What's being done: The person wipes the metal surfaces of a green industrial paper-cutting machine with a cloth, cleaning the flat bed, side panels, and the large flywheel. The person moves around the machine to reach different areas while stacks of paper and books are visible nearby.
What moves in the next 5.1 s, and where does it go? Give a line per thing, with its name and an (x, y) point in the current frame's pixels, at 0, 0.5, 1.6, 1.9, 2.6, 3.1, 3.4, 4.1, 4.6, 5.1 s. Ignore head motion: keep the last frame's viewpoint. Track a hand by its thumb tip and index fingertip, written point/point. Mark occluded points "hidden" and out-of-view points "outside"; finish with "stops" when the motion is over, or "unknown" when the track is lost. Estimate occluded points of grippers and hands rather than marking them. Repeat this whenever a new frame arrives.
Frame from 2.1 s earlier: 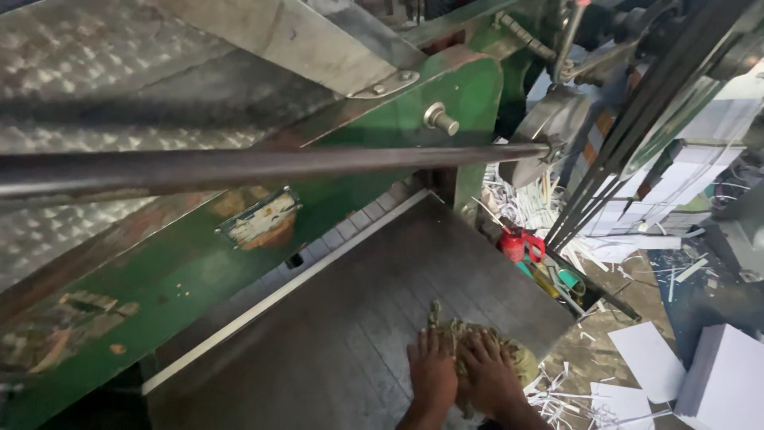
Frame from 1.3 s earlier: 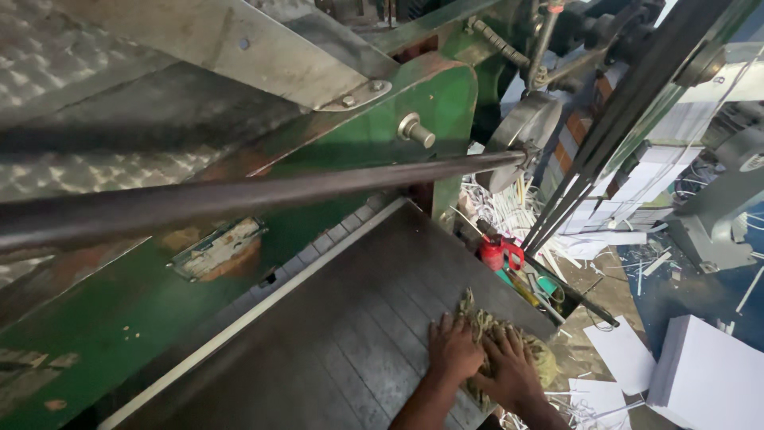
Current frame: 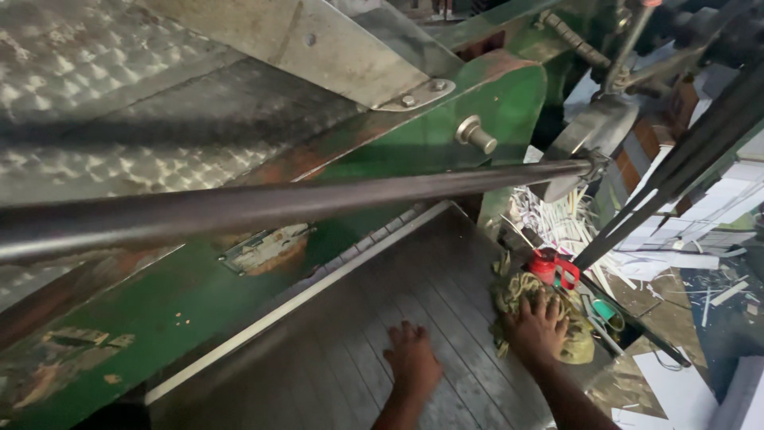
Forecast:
olive-green cleaning cloth: (537, 313) (511, 283) (476, 244) (475, 244) (463, 225) (437, 209) (430, 209) (405, 221) (382, 239) (342, 265)
left hand: (433, 362)/(420, 328) (441, 364)/(420, 329) (440, 363)/(422, 326) (442, 365)/(422, 329) (438, 355)/(424, 324) (432, 356)/(421, 323) (434, 355)/(422, 324) (392, 332)/(379, 318) (371, 303)/(352, 292) (338, 308)/(336, 305)
right hand: (504, 314)/(523, 291) (477, 285)/(496, 264) (448, 250)/(458, 228) (453, 256)/(453, 235) (451, 216)/(451, 197) (452, 157)/(431, 163) (438, 162)/(423, 170) (414, 182)/(400, 181) (382, 199)/(368, 198) (339, 226)/(328, 225)

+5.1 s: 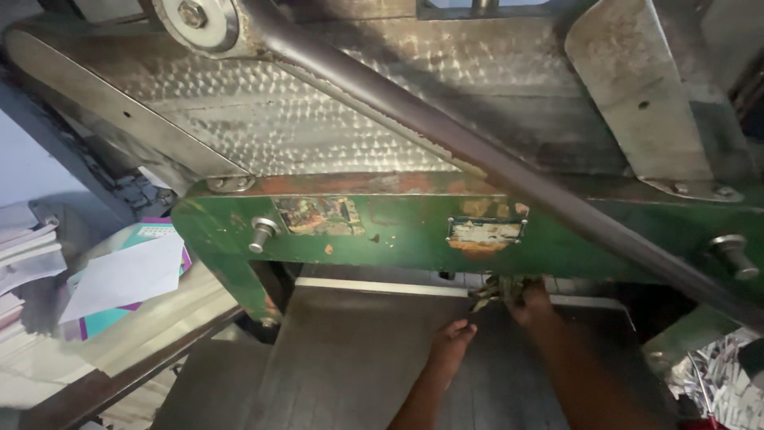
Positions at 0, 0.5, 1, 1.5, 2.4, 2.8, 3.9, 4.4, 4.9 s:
olive-green cleaning cloth: (499, 290) (487, 288) (454, 287) (444, 284) (409, 282) (401, 279) (386, 276) (368, 273) (343, 270)
left hand: (477, 319)/(470, 317) (468, 289)/(467, 290) (452, 278)/(449, 273) (448, 268)/(443, 254) (406, 269)/(390, 268) (394, 270)/(389, 262) (378, 268)/(364, 256) (358, 266)/(347, 255) (336, 273)/(317, 253)
right hand: (517, 258)/(509, 252) (492, 263)/(483, 255) (469, 265)/(454, 262) (455, 266)/(441, 264) (426, 268)/(418, 268) (411, 263)/(402, 270) (395, 257)/(386, 266) (386, 264)/(378, 269) (360, 262)/(351, 265)

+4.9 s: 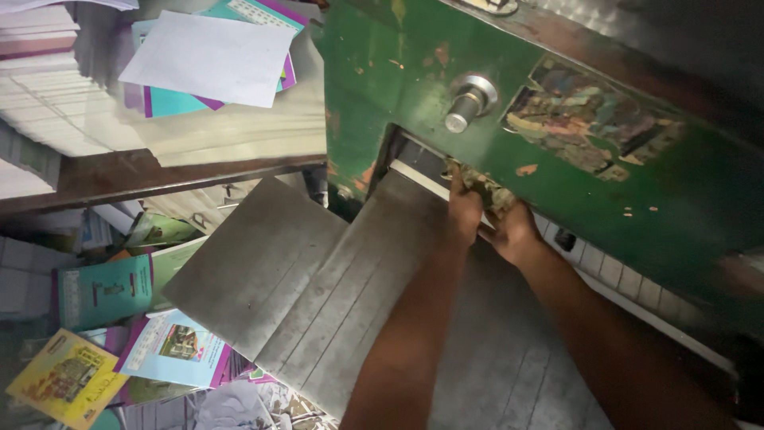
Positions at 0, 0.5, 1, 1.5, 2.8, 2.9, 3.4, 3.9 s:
olive-green cleaning cloth: (482, 189) (451, 169) (454, 173) (497, 203) (471, 291) (471, 293) (473, 304) (475, 328)
left hand: (478, 191)/(460, 151) (447, 161)/(420, 125) (441, 150)/(437, 137) (496, 191)/(496, 181) (466, 323)/(468, 295) (464, 326)/(464, 299) (456, 351)/(470, 302) (449, 378)/(472, 338)
right hand: (509, 189)/(490, 185) (472, 190)/(459, 186) (472, 198)/(464, 186) (505, 214)/(498, 208) (448, 339)/(469, 285) (452, 342)/(471, 289) (455, 351)/(479, 303) (462, 374)/(477, 338)

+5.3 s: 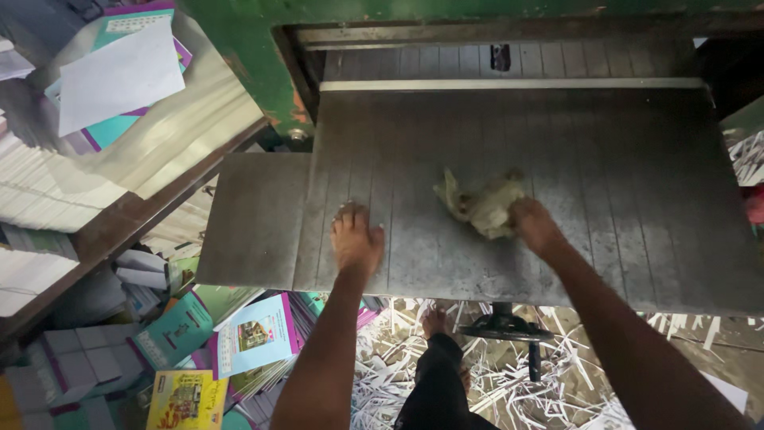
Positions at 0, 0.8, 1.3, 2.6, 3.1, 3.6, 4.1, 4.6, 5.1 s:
olive-green cleaning cloth: (487, 205) (492, 224) (455, 229) (517, 294) (515, 323) (513, 319) (554, 328) (557, 328) (497, 327)
left hand: (379, 226)/(364, 204) (379, 233)/(361, 207) (376, 231)/(359, 204) (482, 302)/(499, 289) (496, 325)/(503, 318) (483, 305)/(507, 288) (486, 293)/(497, 292) (479, 291)/(501, 289) (481, 294)/(501, 286)
right hand: (513, 204)/(509, 213) (482, 241)/(515, 199) (443, 261)/(466, 215) (500, 324)/(541, 293) (514, 342)/(537, 330) (503, 324)/(540, 334) (524, 325)/(536, 312) (525, 326)/(530, 319) (463, 332)/(488, 325)

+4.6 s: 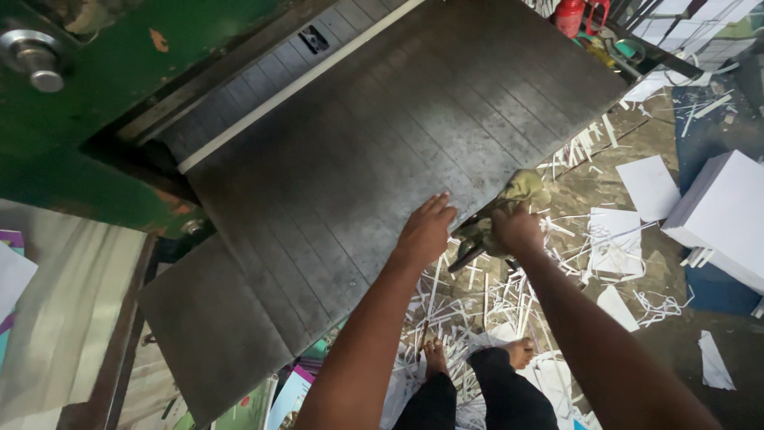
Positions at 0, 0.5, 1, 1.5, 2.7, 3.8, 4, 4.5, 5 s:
olive-green cleaning cloth: (513, 205) (474, 240) (453, 274) (470, 223) (417, 212) (375, 222) (360, 230) (324, 254) (278, 291)
left hand: (440, 225)/(454, 209) (444, 226)/(453, 207) (442, 226)/(454, 209) (440, 201)/(451, 208) (397, 201)/(377, 184) (391, 239)/(354, 227) (372, 250)/(341, 241) (335, 283)/(302, 280) (285, 318)/(261, 322)
right hand: (491, 223)/(491, 215) (453, 265)/(466, 245) (460, 288)/(453, 268) (480, 174)/(473, 172) (435, 190)/(426, 154) (380, 257)/(356, 220) (366, 258)/(341, 228) (332, 290)/(303, 259) (289, 323)/(256, 298)

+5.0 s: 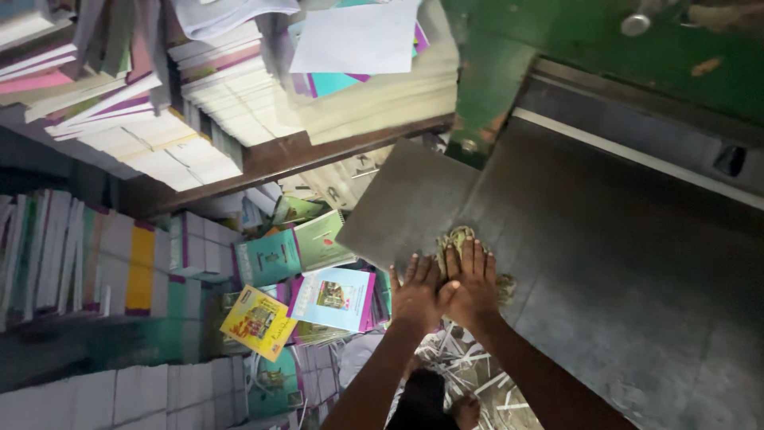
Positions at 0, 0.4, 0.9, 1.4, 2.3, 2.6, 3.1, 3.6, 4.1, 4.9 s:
olive-green cleaning cloth: (468, 263) (436, 240) (400, 223) (387, 212) (343, 206) (293, 197) (320, 192) (349, 180) (382, 198) (411, 199)
left hand: (455, 284)/(435, 260) (417, 260)/(394, 237) (340, 242)/(317, 230) (354, 241)/(346, 231) (320, 233)/(299, 213) (291, 218)/(271, 197) (301, 187)/(293, 179) (345, 198)/(334, 183) (362, 201)/(360, 186) (354, 224)/(341, 200)
right hand: (444, 283)/(451, 246) (411, 262)/(420, 225) (373, 243)/(390, 206) (366, 230)/(375, 192) (320, 210)/(326, 191) (296, 198)/(297, 196) (318, 182)/(317, 177) (357, 188)/(343, 167) (382, 228)/(376, 195) (399, 221)/(401, 191)

